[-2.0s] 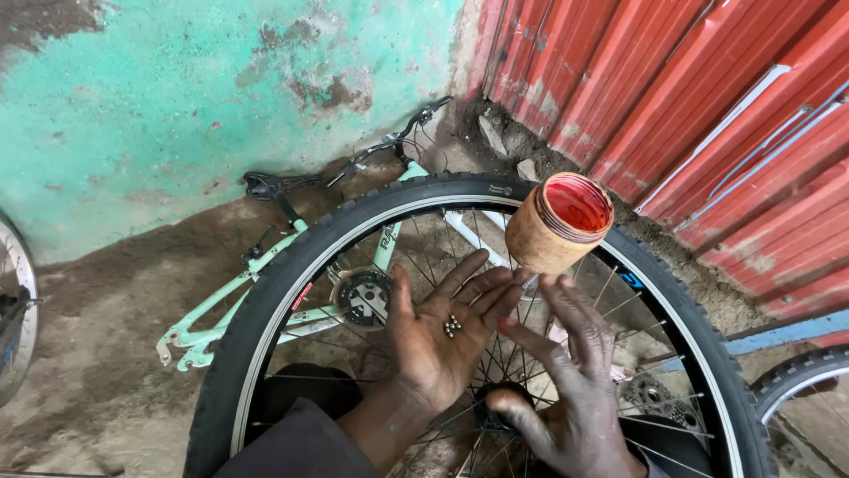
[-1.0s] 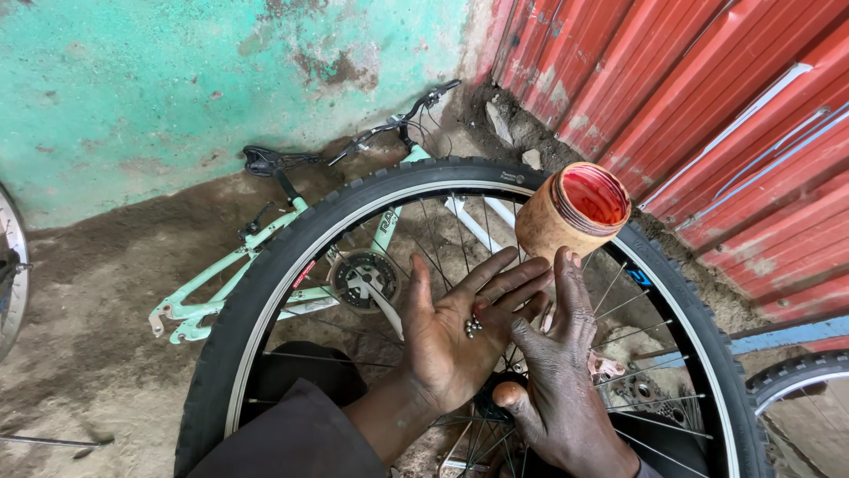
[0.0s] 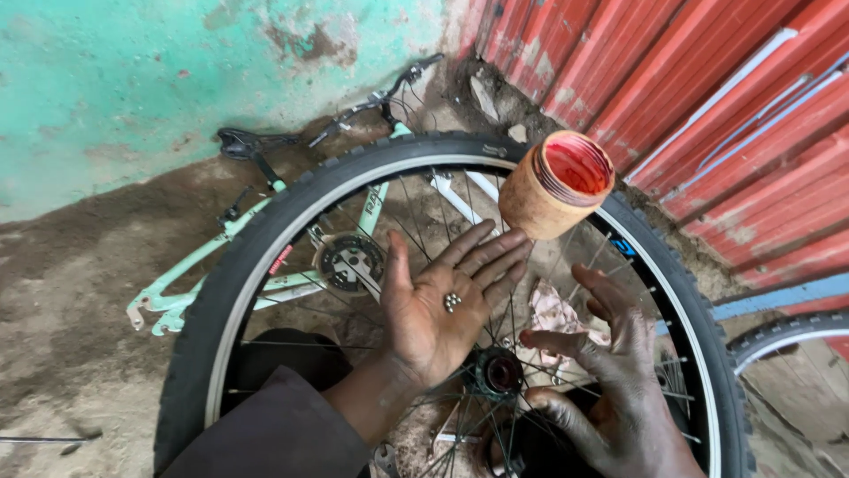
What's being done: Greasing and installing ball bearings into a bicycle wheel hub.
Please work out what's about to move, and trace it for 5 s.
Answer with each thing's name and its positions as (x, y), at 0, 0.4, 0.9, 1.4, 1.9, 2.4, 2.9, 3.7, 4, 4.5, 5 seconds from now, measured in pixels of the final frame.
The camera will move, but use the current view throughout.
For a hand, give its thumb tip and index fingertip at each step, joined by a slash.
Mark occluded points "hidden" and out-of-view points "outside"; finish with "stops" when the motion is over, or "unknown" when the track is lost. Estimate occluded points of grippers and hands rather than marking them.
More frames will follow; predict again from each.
small steel ball bearings: (451, 301) (454, 300) (452, 303) (456, 303) (456, 305) (458, 303) (468, 311) (467, 313) (465, 311) (471, 313) (472, 313)
left hand: (386, 233)/(492, 226) (390, 231)/(494, 226) (390, 231)/(497, 229) (395, 231)/(503, 230) (397, 232)/(501, 233) (396, 232)/(503, 229) (403, 236)/(517, 236) (408, 234)/(516, 233) (404, 235)/(512, 232) (416, 234)/(521, 235) (421, 234)/(524, 236)
right hand: (521, 401)/(525, 344) (493, 431)/(498, 374) (486, 437)/(492, 385) (495, 448)/(498, 381) (505, 454)/(515, 405) (513, 444)/(517, 361) (486, 379)/(482, 300) (523, 339)/(530, 315) (534, 384)/(540, 359) (498, 436)/(516, 377) (490, 438)/(506, 387)

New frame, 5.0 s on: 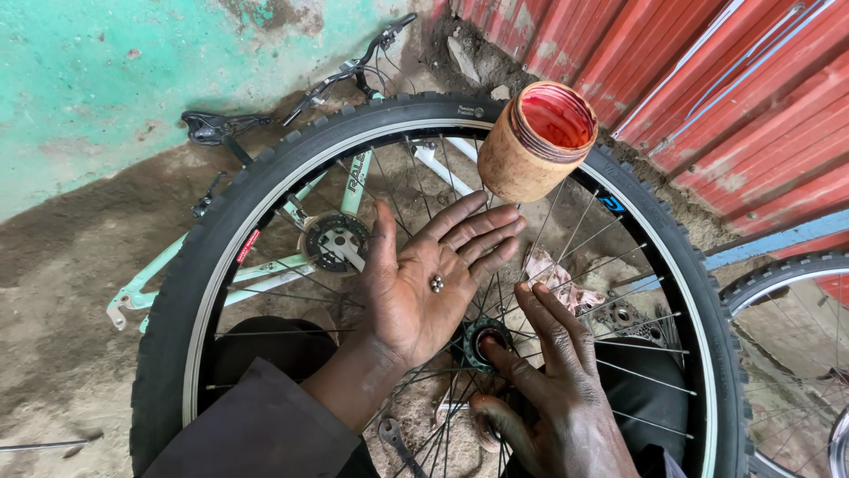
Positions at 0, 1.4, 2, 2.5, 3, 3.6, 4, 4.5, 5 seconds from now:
left hand: (376, 205)/(486, 196) (373, 206)/(482, 196) (375, 205)/(483, 195) (373, 207)/(482, 195) (366, 204)/(481, 192) (372, 203)/(494, 201) (374, 206)/(495, 202) (378, 204)/(498, 201) (381, 202)/(503, 205)
right hand: (467, 407)/(482, 355) (482, 431)/(488, 345) (475, 407)/(487, 348) (473, 409)/(491, 366) (477, 414)/(486, 340) (449, 368)/(452, 276) (460, 360)/(453, 280) (458, 329)/(465, 287) (459, 323)/(466, 297)

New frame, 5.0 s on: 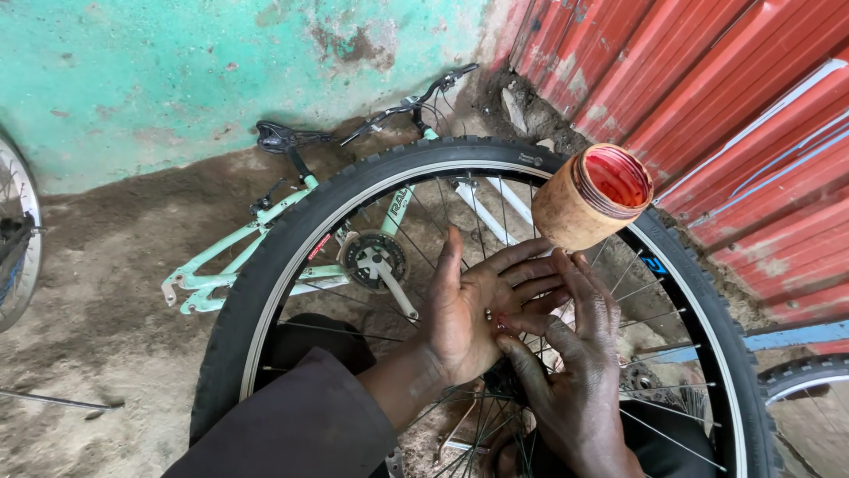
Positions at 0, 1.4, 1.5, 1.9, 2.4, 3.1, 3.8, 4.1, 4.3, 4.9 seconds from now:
small steel ball bearings: (490, 316) (472, 300) (472, 300) (474, 306) (476, 306) (475, 306) (485, 314) (485, 317) (483, 317) (475, 310)
left hand: (443, 226)/(553, 247) (423, 223)/(529, 232) (424, 224)/(530, 232) (424, 227)/(533, 236) (431, 228)/(535, 240) (428, 225)/(536, 238) (435, 229)/(550, 246) (433, 230)/(549, 248) (433, 231)/(545, 247) (428, 227)/(531, 243)
right hand: (496, 348)/(506, 326) (592, 318)/(596, 300) (584, 324)/(590, 307) (532, 436)/(531, 377) (495, 454)/(522, 381) (539, 450)/(534, 376) (474, 385)/(490, 311) (472, 385)/(488, 313) (501, 369)/(502, 308) (534, 466)/(520, 384)

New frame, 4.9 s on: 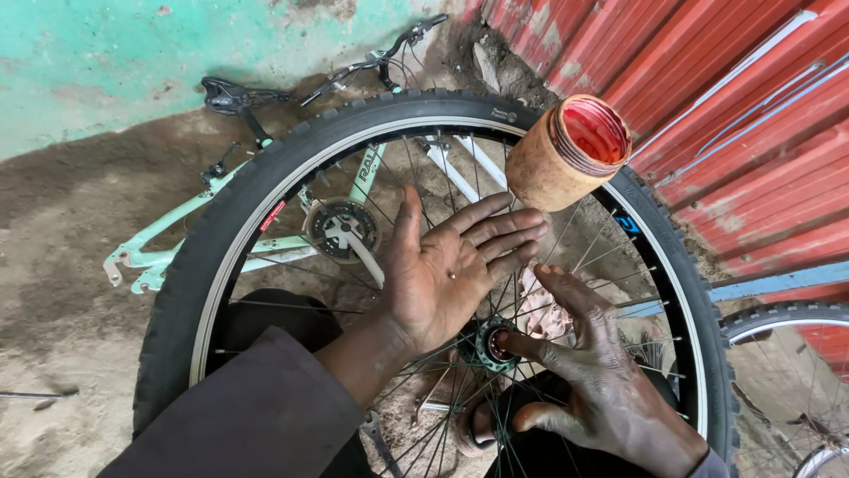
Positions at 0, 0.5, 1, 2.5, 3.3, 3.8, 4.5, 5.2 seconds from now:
left hand: (396, 188)/(509, 201) (399, 188)/(512, 199) (403, 191)/(511, 198) (402, 191)/(515, 196) (407, 191)/(525, 200) (411, 190)/(518, 201) (415, 188)/(522, 199) (432, 191)/(534, 202)
right hand: (516, 428)/(500, 347) (520, 439)/(499, 353) (514, 448)/(498, 346) (521, 415)/(519, 328) (523, 380)/(493, 288) (546, 430)/(508, 350) (555, 446)/(526, 350) (549, 455)/(524, 353)

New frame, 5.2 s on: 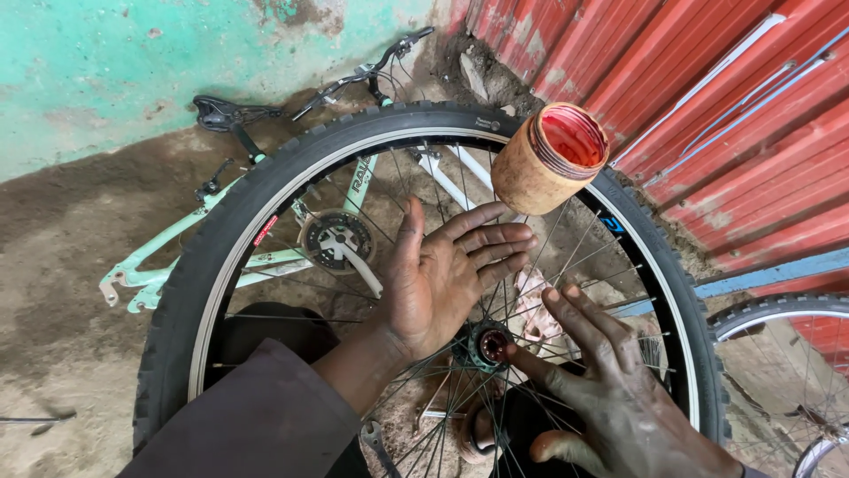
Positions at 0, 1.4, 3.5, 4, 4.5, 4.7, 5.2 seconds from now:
tan jar of red grease: (549, 159) (555, 154) (535, 287) (511, 283) stops
bicycle wheel with black tire and green hub: (464, 347) (484, 344) hidden (272, 199) (282, 197) stops
left hand: (406, 202)/(507, 208) (478, 381)/(440, 271) unknown
right hand: (534, 456)/(507, 356) (531, 183)/(657, 87) (529, 283)/(571, 262) (511, 286)/(540, 272) (478, 313)/(490, 287) (500, 312)/(512, 290) (528, 320)/(540, 306)

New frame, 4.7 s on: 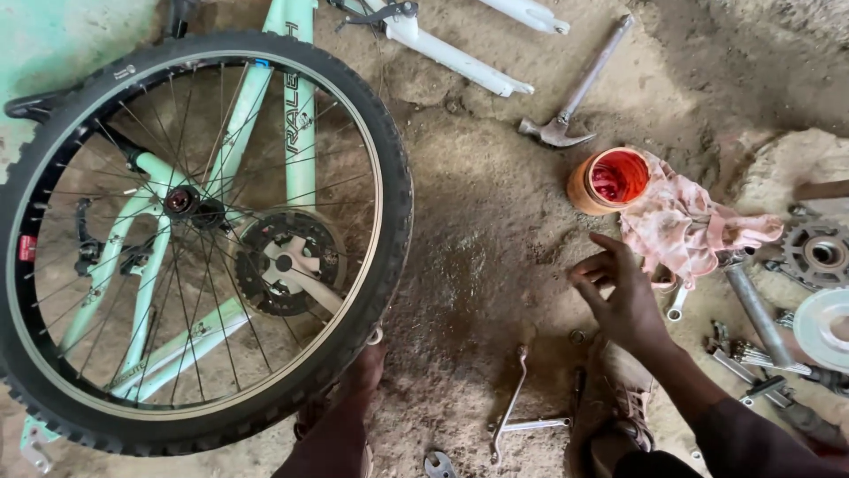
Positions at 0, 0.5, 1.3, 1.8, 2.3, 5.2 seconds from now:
left hand: (374, 315)/(372, 308) (348, 312)/(348, 308) (402, 308)/(390, 317) (397, 325)/(398, 315) (440, 327)/(434, 319) (551, 319)/(547, 317)
right hand: (576, 280)/(595, 234) (635, 277)/(658, 243) (617, 284)/(632, 254) (613, 288)/(624, 261) (590, 299)/(588, 272) outside

